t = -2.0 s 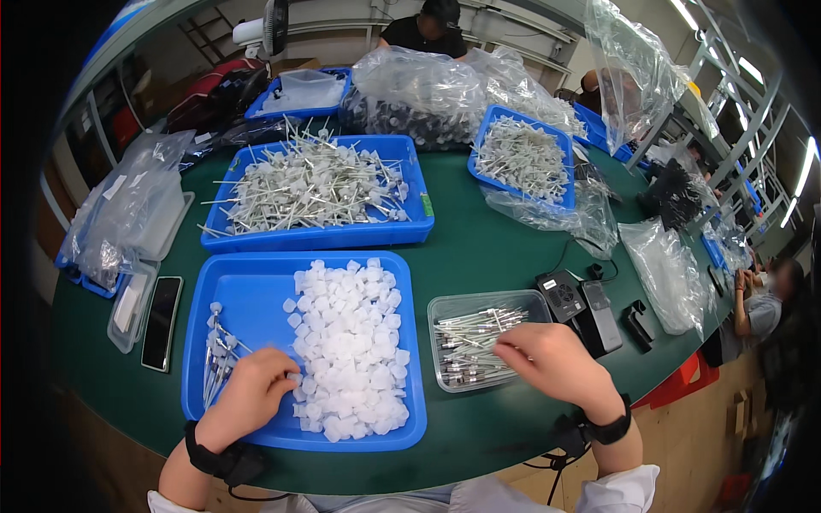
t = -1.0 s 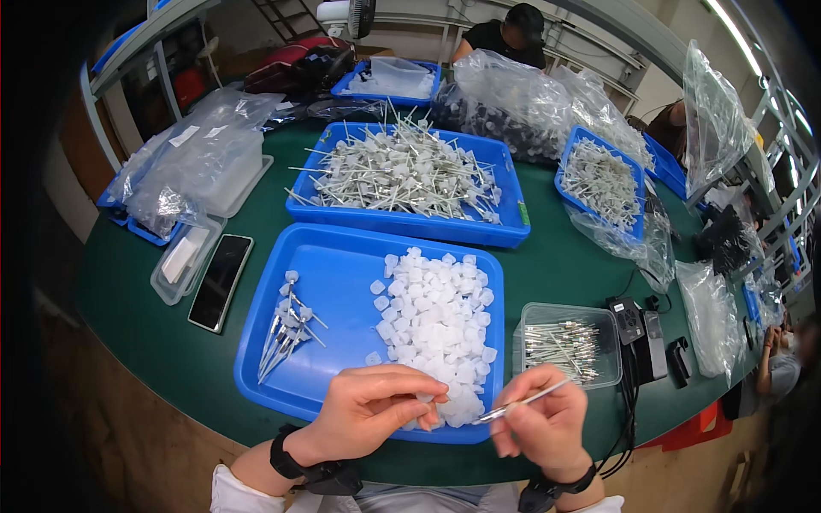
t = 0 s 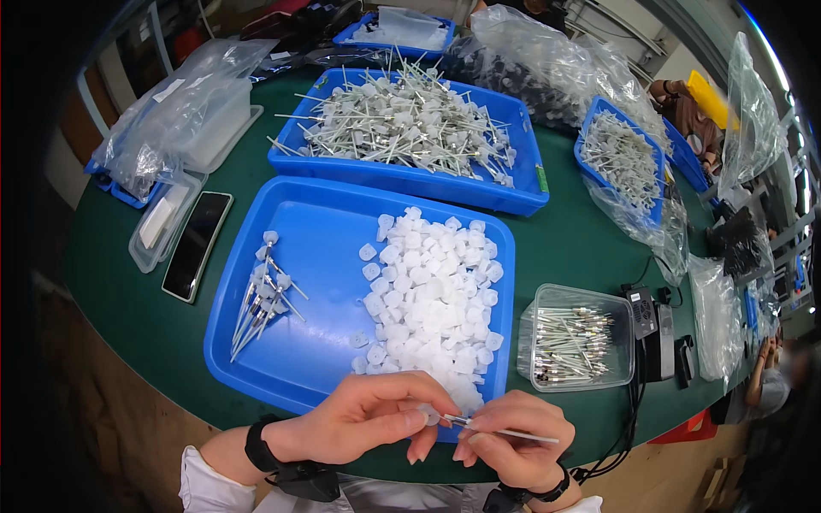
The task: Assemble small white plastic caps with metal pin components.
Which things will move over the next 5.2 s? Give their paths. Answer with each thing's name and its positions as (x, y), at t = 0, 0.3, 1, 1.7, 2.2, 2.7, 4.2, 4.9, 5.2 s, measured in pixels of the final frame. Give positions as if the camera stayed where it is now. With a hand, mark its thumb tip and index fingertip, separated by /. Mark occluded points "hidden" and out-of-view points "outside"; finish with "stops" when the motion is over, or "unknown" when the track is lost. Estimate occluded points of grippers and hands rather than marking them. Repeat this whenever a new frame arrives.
small white plastic cap: (428, 414) (407, 406) (396, 397) (407, 406) (407, 408) (425, 415) stops
metal pin with long pale stem: (500, 431) (477, 423) (476, 420) (493, 453) (494, 452) (504, 463) (484, 468) stops
left hand: (423, 437)/(449, 413) (431, 430)/(444, 404) (424, 417)/(433, 398) (424, 427)/(436, 413) (419, 426)/(434, 415) (418, 420)/(443, 391) (411, 437)/(436, 408) (410, 436)/(433, 403) (412, 434)/(429, 400)
right hand: (470, 436)/(470, 420) (463, 429)/(446, 407) (467, 428)/(471, 412) (453, 447)/(460, 427) (453, 445)/(460, 426) (469, 458)/(475, 439) (448, 452)/(460, 442) (448, 449)/(458, 436) (449, 446)/(459, 432)

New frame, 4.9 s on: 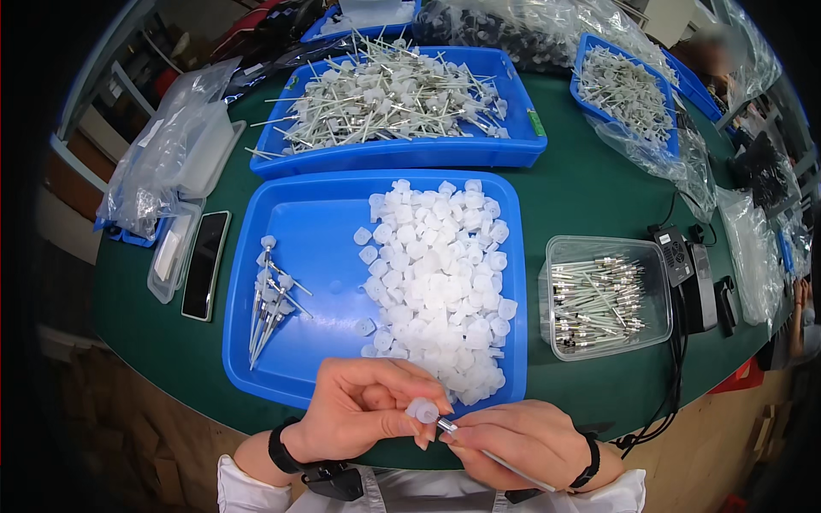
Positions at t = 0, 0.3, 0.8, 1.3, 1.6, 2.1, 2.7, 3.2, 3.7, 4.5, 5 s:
small white plastic cap: (422, 410) (423, 408) (425, 406) (422, 411) (434, 407) (435, 396) (445, 419) (447, 422) (431, 410) (461, 445) (430, 438)
metal pin with long pale stem: (493, 455) (493, 455) (490, 456) (481, 461) (496, 447) (468, 399) (467, 423) (466, 426) hidden hidden hidden
left hand: (414, 427)/(434, 390) (417, 424)/(431, 386) (416, 423)/(437, 380) (419, 426)/(434, 385) (430, 426)/(444, 388) (426, 403)/(439, 367) (436, 417)/(450, 398) (436, 420)/(450, 404) (436, 424)/(440, 396) (438, 437)/(456, 424) (424, 462)/(442, 424)
right hand: (456, 438)/(462, 425) (458, 434)/(464, 421) (453, 433)/(459, 422) (451, 433)/(453, 420) (451, 428)/(459, 407) (468, 411)/(477, 383) (470, 428)/(481, 419) (468, 427)/(477, 420) (447, 415)/(468, 372) (472, 433)/(474, 427) (448, 436)/(451, 409)

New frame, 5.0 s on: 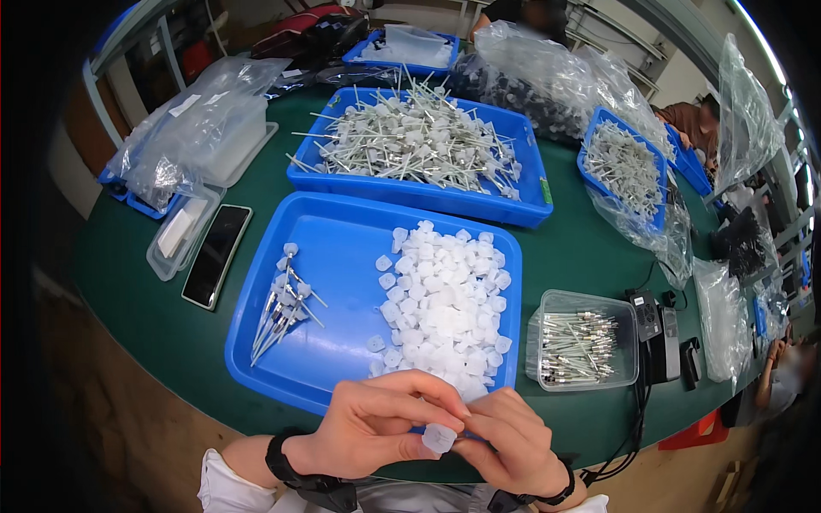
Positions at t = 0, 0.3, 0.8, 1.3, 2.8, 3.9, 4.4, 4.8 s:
small white plastic cap: (439, 439) (437, 415) (427, 406) (284, 297) (387, 467) (385, 480) (284, 309) hidden
metal pin with long pale stem: hidden (460, 428) (448, 419) hidden (398, 489) (406, 498) hidden hidden
left hand: (437, 455)/(457, 422) (429, 430)/(443, 393) (424, 419)/(435, 386) (279, 306)/(285, 289) (390, 488)/(396, 442) (388, 490)/(397, 465) (279, 337)/(268, 314) (290, 340)/(272, 304)
right hand: (448, 441)/(456, 416) (455, 437)/(464, 424) (446, 439)/(456, 409) (546, 420)/(562, 385) (401, 501)/(401, 497) (415, 501)/(407, 487) (461, 468)/(463, 423) (520, 439)/(522, 424)

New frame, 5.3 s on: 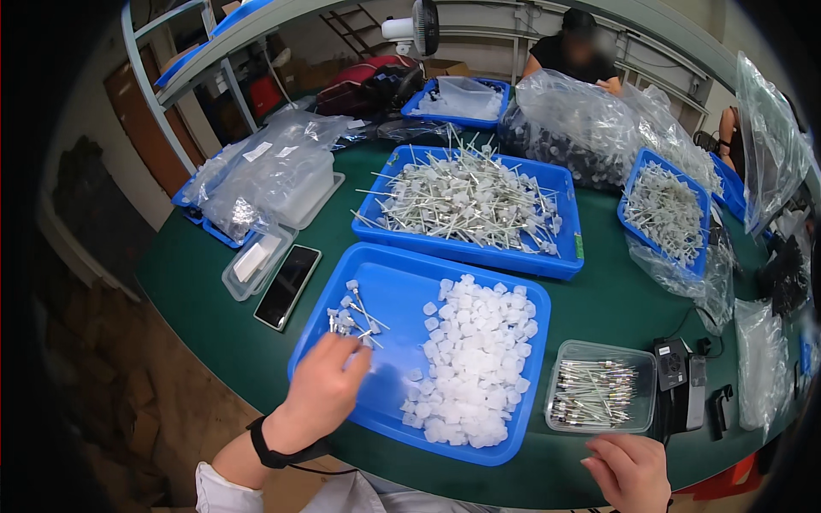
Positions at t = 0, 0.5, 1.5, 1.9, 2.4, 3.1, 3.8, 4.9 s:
metal pin with long pale stem: hidden hidden (536, 431) (529, 431) (526, 440) (508, 474) (468, 452) (468, 447)
left hand: (362, 373)/(368, 357) (397, 370)/(406, 351) (448, 431)/(473, 419) (445, 434)/(472, 417) (444, 434)/(469, 420) (446, 444)/(460, 428) (439, 444)/(457, 426) (439, 441)/(455, 421)
right hand: (592, 462)/(599, 446) (605, 413)/(616, 406) (526, 438)/(501, 429) (513, 434)/(505, 424) (508, 445)/(499, 431) (469, 469)/(479, 457) (472, 464)/(476, 454) (472, 455)/(480, 449)

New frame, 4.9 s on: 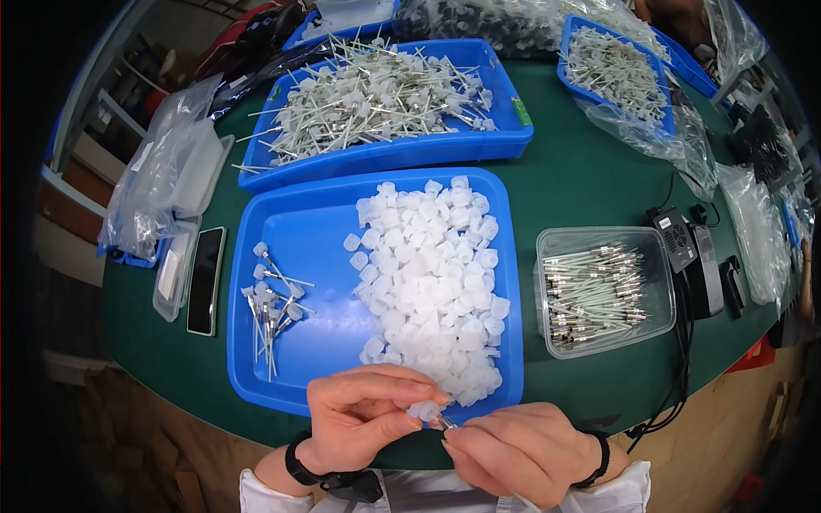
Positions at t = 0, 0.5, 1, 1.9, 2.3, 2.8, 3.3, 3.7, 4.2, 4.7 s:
small white plastic cap: (425, 410) (420, 406) (422, 414) (435, 419) (431, 390) (437, 397) (440, 410) (449, 435) (433, 425) (453, 429)
metal pin with long pale stem: (450, 427) (489, 459) (486, 464) (502, 462) (466, 391) (468, 402) (463, 414) (466, 438) hidden hidden
left hand: (413, 422)/(422, 390) (403, 414)/(424, 380) (416, 423)/(423, 392) (436, 434)/(438, 398) (429, 399)/(427, 370) (422, 418)/(424, 365) (431, 425)/(438, 394) (439, 441)/(450, 418) (428, 450)/(447, 405) (451, 434)/(452, 414)
right hand: (461, 434)/(467, 430) (452, 436)/(452, 423) (456, 434)/(463, 430) (455, 438)/(455, 416) (475, 405)/(481, 369) (468, 407)/(476, 390) (463, 422)/(467, 405) (469, 443)/(470, 427) (446, 433)/(445, 411) (463, 424)/(465, 417)

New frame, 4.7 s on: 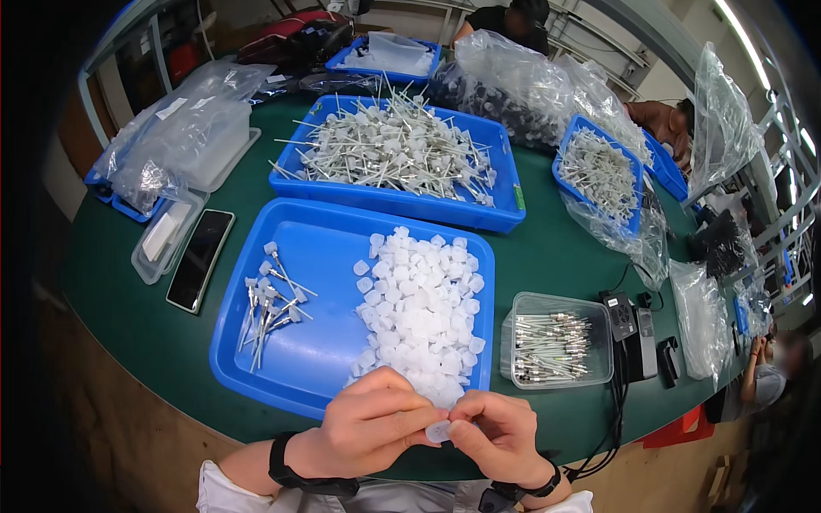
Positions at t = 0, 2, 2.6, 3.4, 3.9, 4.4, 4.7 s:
clear plastic tub of metal pins: (558, 341) (553, 342) (562, 362) (562, 349) stops
metal pin with long pale stem: hidden hidden hidden hidden (585, 341) (440, 412) (440, 413)
left hand: (434, 436)/(444, 414) (341, 393)/(342, 374) (329, 399)/(327, 379) (358, 383)/(363, 365) (367, 364)/(367, 354) (385, 402)/(413, 379) (384, 394)/(408, 371)
right hand: (448, 426)/(448, 423) (562, 310)/(563, 295) (579, 402)/(575, 382) (550, 367)/(551, 356) (576, 353)/(575, 337) (447, 432)/(428, 405) (446, 425)/(431, 397)

